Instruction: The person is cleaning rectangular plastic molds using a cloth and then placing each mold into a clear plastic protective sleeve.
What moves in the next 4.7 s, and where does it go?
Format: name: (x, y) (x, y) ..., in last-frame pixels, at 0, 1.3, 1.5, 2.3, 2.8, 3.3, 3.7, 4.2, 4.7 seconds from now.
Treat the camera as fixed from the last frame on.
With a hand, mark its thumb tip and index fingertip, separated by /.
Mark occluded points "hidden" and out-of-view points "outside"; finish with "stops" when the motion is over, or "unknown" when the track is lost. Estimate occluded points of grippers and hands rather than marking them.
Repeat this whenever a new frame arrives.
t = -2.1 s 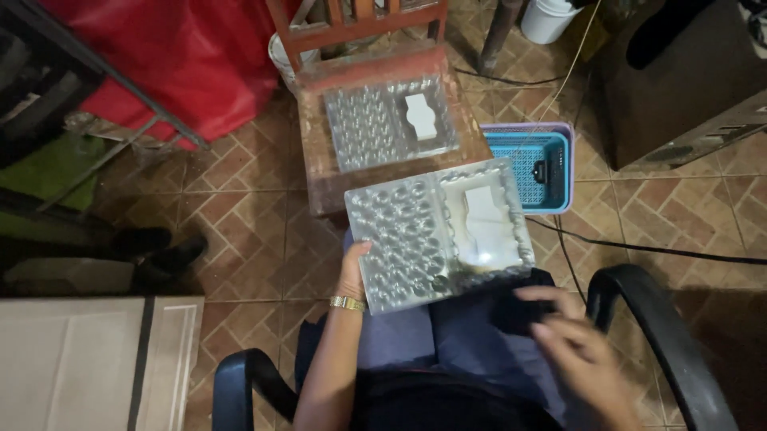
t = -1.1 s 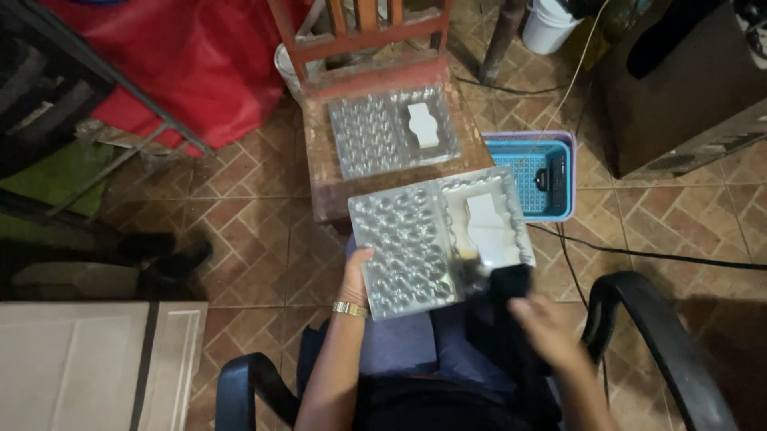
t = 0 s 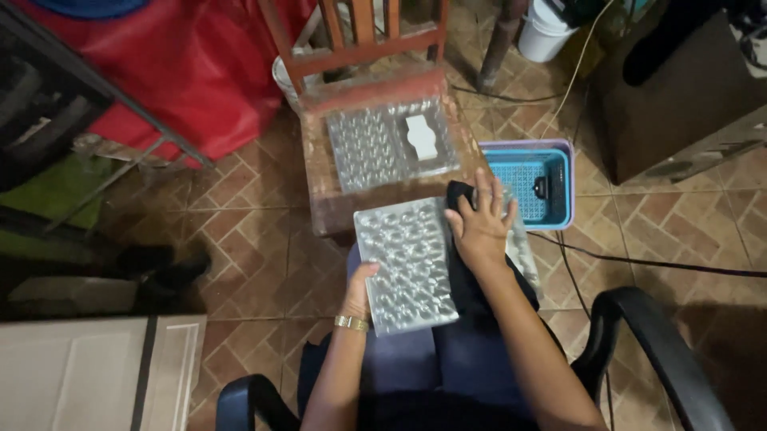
black cloth: (477, 257) (485, 272) (490, 267) (495, 266) (504, 286) (512, 286) (519, 302) (564, 367) (533, 284)
right hand: (446, 213)/(460, 199) (484, 208)/(484, 195) (497, 208)/(484, 197) (507, 206)/(500, 205) (537, 236)/(539, 216) (524, 217)/(519, 223) (544, 275)/(541, 258) (595, 372)/(568, 372) (540, 272)/(532, 274)

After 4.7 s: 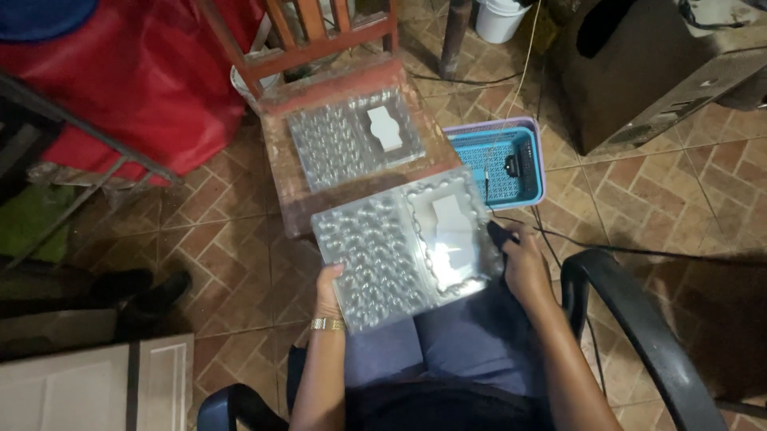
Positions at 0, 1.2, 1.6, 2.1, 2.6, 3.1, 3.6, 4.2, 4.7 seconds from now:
black cloth: (503, 257) (501, 277) (500, 288) (502, 292) (499, 286) (512, 298) (501, 292) (502, 299) (488, 302)
right hand: (508, 245)/(502, 248) (503, 273)/(497, 282) (503, 308)/(500, 305) (510, 313)/(506, 315) (502, 296)/(497, 298) (473, 324)/(468, 316) (482, 307)/(480, 299) (463, 322)/(457, 314) (443, 320)/(438, 310)

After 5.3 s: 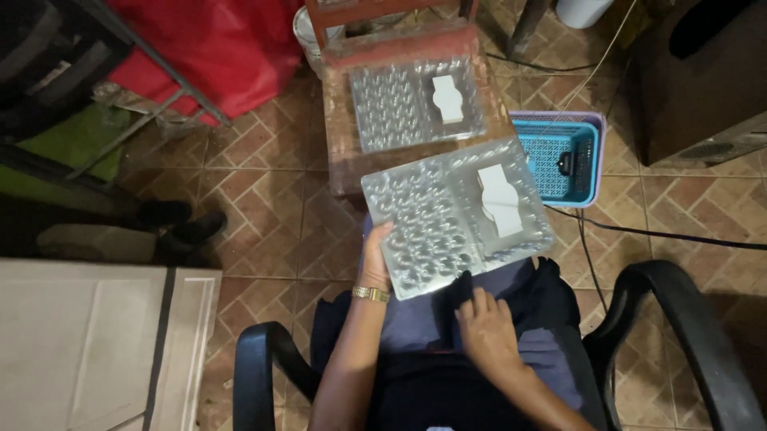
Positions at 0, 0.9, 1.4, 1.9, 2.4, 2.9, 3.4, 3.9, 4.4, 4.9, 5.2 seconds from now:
stack of clear plastic hinged trays: (457, 217) (456, 215) (456, 218) (455, 212) (456, 209) (452, 211) (454, 204) (453, 207) (447, 216) (461, 233) (461, 238)
black cloth: (515, 299) (492, 299) (483, 302) (479, 303) (471, 300) (466, 296) (450, 282) (437, 277) (461, 294) (538, 192) (522, 196)
left hand: (392, 225)/(402, 213) (389, 221)/(401, 211) (360, 218)/(403, 205) (360, 212)/(394, 197) (364, 208)/(393, 201) (374, 207)/(377, 197) (369, 211)/(385, 200) (367, 211)/(396, 200) (363, 213)/(389, 202) (376, 215)/(397, 208) (378, 215)/(401, 207)
right hand: (458, 312)/(468, 311) (430, 321)/(436, 313) (424, 334)/(429, 322) (410, 322)/(417, 321) (383, 287)/(398, 270) (388, 294)/(399, 279) (376, 249)/(385, 238) (365, 232)/(371, 233) (445, 277)/(454, 273) (517, 182)/(521, 173) (431, 186)/(433, 178)

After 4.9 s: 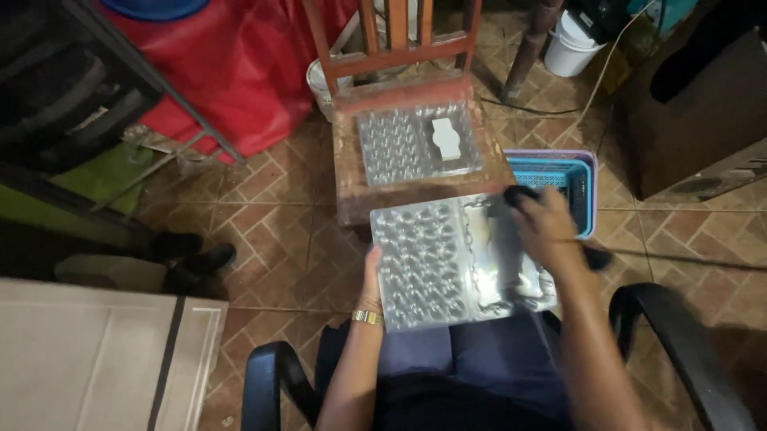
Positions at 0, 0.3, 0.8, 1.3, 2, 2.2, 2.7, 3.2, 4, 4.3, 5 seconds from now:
stack of clear plastic hinged trays: (463, 260) (463, 264) (464, 260) (464, 264) (465, 286) (465, 288) (466, 288) (465, 288) (467, 289) (471, 290) (464, 288)
black cloth: (533, 221) (519, 225) (519, 225) (523, 231) (533, 250) (538, 256) (544, 268) (562, 297) (570, 307) (577, 310) (571, 323)
left hand: (383, 242)/(403, 237) (385, 242)/(407, 236) (389, 235)/(411, 234) (382, 253)/(402, 254) (393, 256)/(377, 251) (386, 265)/(366, 247) (386, 248)/(374, 231) (385, 250)/(376, 232) stops
right hand: (513, 212)/(517, 205) (433, 216)/(436, 209) (429, 216)/(436, 211) (481, 198)/(489, 198) (514, 239)/(530, 229) (521, 250)/(544, 237) (526, 269)/(551, 253) (546, 300)/(567, 286) (555, 306)/(576, 304) (562, 304)/(574, 300) (557, 317)/(561, 302)

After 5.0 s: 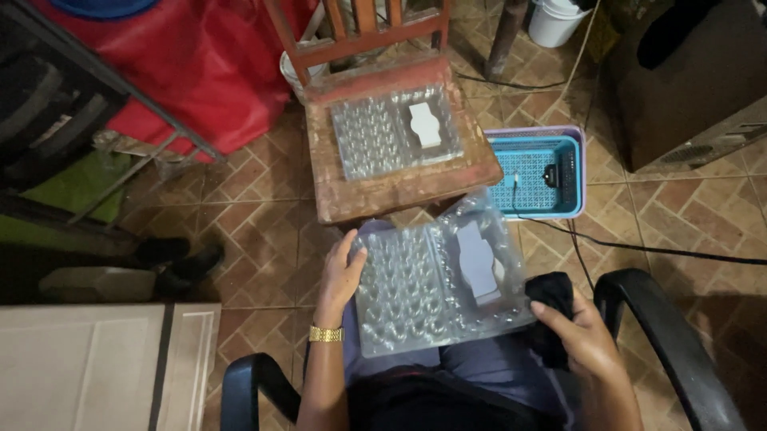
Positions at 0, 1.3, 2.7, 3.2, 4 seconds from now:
black cloth: (550, 311) (507, 307) (569, 334) (480, 320) (463, 314)
left hand: (362, 249)/(355, 230) (476, 251)/(447, 184) (373, 290)/(350, 239) (372, 285)/(344, 241) (372, 248)/(354, 219)
right hand: (536, 306)/(540, 291) (496, 310)/(497, 284) (559, 317)/(554, 314) (399, 323)/(404, 300) (414, 335)/(407, 316)

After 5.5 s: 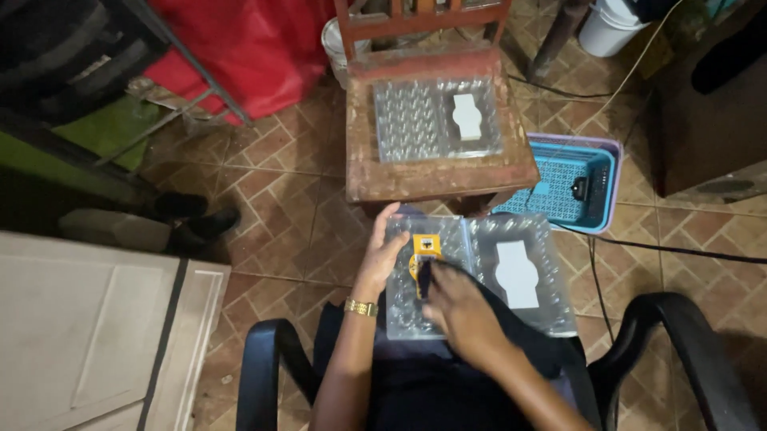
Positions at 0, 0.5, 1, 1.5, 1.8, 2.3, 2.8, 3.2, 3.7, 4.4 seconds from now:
black cloth: (485, 311) (496, 318) (484, 283) (466, 274) (471, 313) (477, 303) (477, 282) (506, 303) (490, 286) (491, 269)
left hand: (407, 234)/(400, 206) (405, 234)/(397, 207) (402, 233)/(392, 206) (388, 224)/(394, 206) (390, 228)/(397, 213) (387, 226)/(395, 213) (388, 226)/(396, 212) (389, 228)/(396, 213) (389, 230)/(390, 207) (409, 238)/(389, 205)
right hand: (424, 311)/(429, 287) (440, 332)/(446, 302) (422, 271)/(427, 246) (408, 277)/(407, 253) (403, 341)/(394, 319) (410, 324)/(401, 292) (417, 287)/(413, 263) (462, 299)/(454, 283) (425, 287)/(427, 271) (421, 242)/(423, 226)

